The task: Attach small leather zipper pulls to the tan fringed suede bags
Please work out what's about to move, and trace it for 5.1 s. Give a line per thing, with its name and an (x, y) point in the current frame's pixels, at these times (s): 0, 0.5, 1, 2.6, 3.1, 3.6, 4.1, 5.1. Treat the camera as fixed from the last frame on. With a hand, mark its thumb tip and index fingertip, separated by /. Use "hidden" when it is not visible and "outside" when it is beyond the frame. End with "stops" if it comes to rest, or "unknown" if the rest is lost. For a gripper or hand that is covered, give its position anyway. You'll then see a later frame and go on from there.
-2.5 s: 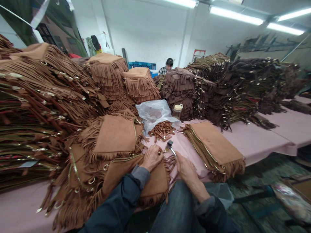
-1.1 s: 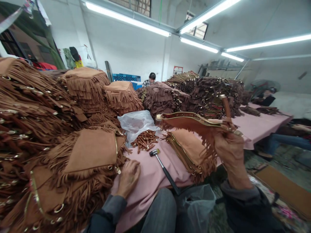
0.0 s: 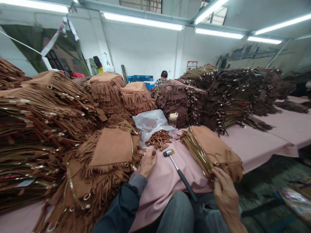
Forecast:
tan fringed suede bag: (113, 147) (113, 147) (113, 149) (136, 159) (133, 157) (157, 185) (146, 204) (148, 199)
small leather zipper pull: (155, 150) (163, 168) (167, 170) hidden hidden hidden (167, 163) (162, 157)
left hand: (155, 155)/(156, 154) (154, 176)/(156, 172) (131, 163)/(135, 161) (161, 170)/(161, 168) (162, 175)/(161, 172) (157, 158)/(156, 155) (159, 158)/(159, 163) (158, 162)/(161, 161)
right hand: (217, 180)/(212, 170) (160, 171)/(157, 172) (162, 173)/(163, 172) unknown

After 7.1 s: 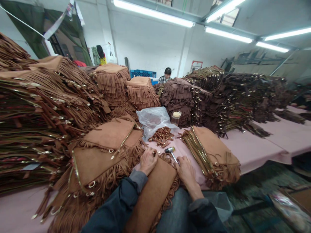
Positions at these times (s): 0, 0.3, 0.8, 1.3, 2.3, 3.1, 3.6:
small mallet with black handle: (179, 166) (181, 162) (167, 160) (171, 158) (182, 165) stops
tan fringed suede bag: (155, 191) (156, 192) (154, 192) (154, 194) (156, 191) (212, 146) (214, 145)
left hand: (156, 154)/(157, 153) (156, 154)/(156, 153) (156, 154)/(155, 154) (155, 155)/(154, 154) (153, 153)/(154, 153) (156, 156)/(156, 158) (164, 147)/(165, 145)
right hand: (178, 163)/(178, 163) (180, 161)/(180, 163) (169, 160)/(164, 154) (174, 161)/(171, 153) (165, 167)/(163, 169) (220, 163)/(211, 154) (231, 184)/(227, 177)

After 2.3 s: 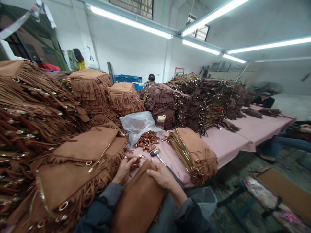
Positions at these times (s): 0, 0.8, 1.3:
tan fringed suede bag: (140, 199) (193, 145) (194, 144)
left hand: (138, 159)/(139, 159) (141, 162)/(142, 164) (150, 152)/(151, 150)
right hand: (149, 172)/(147, 174) (201, 160)/(194, 153) (209, 178)/(207, 172)

